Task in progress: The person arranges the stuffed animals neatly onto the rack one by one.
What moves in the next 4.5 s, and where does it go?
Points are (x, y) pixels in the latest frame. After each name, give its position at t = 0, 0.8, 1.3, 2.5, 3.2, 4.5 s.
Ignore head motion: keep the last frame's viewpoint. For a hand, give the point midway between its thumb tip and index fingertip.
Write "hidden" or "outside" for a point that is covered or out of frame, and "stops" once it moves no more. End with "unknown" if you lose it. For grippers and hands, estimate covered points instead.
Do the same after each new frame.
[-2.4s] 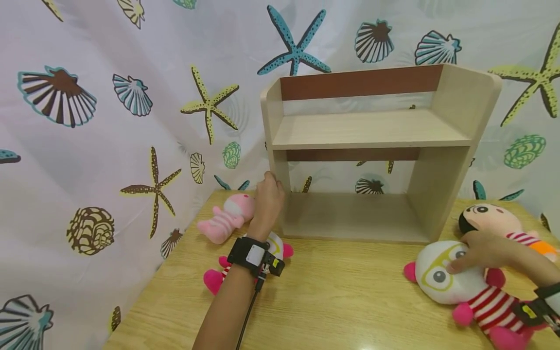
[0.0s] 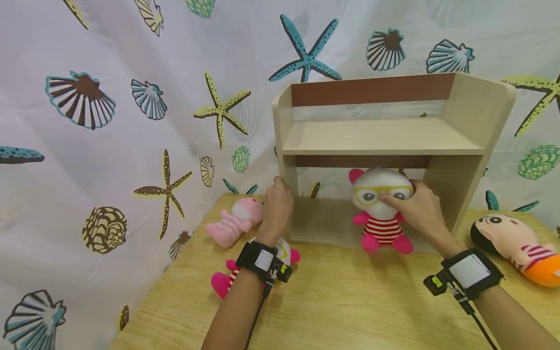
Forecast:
panda plush with yellow glasses and striped shirt: (382, 211) (355, 199) (343, 194) (331, 187) (328, 189) (323, 191)
right hand: (389, 190) (361, 178) (350, 171) (337, 166) (335, 167) (331, 174)

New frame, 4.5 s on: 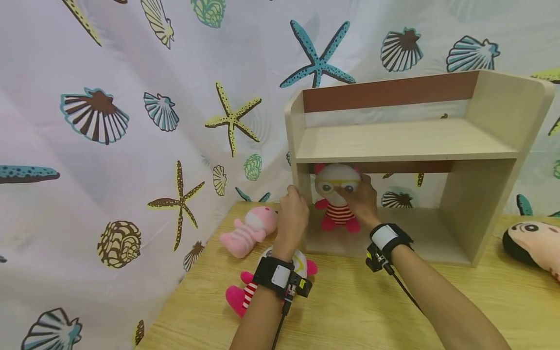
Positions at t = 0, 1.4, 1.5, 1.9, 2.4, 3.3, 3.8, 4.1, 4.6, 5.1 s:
right hand: (346, 180) (338, 178) (338, 177) (340, 176) (342, 176) (348, 176) (357, 183) (362, 188) (363, 199) (369, 203)

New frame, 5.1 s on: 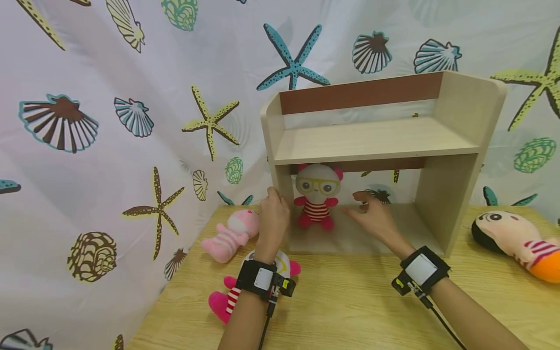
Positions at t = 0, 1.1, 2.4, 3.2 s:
right hand: (347, 201) (372, 206) (413, 212) (437, 219)

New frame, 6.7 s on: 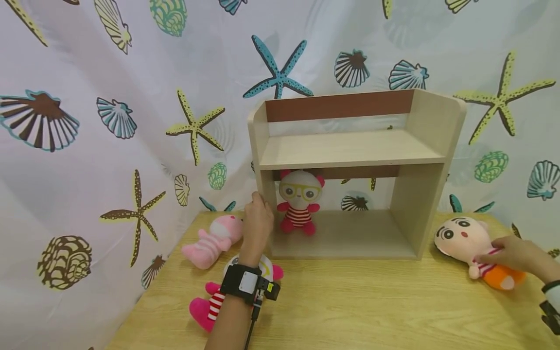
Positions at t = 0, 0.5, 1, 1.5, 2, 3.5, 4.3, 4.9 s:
Shin-chan boy plush with orange shorts: hidden hidden (480, 252) (481, 246) (477, 243) (422, 225) (399, 215) (390, 209)

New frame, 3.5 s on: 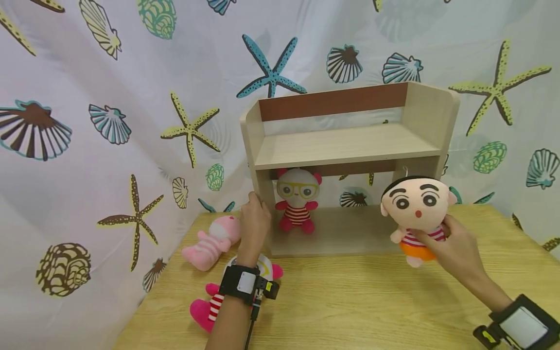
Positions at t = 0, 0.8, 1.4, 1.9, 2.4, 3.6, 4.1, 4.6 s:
Shin-chan boy plush with orange shorts: (417, 220) (395, 210) (387, 204) (383, 198) (383, 198) (377, 197) stops
right hand: (416, 223) (394, 212) (385, 204) (380, 201) (381, 200) (375, 197) (370, 197) (369, 199)

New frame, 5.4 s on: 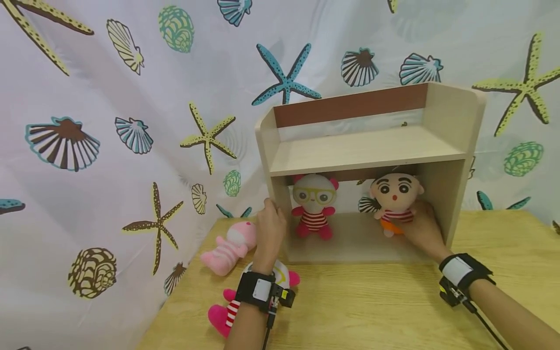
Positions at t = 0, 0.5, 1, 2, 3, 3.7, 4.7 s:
left hand: (279, 207) (279, 206) (279, 206) (279, 206) (278, 207) (277, 216) (256, 254)
right hand: (391, 209) (393, 212) (401, 216) (451, 191) (446, 189) stops

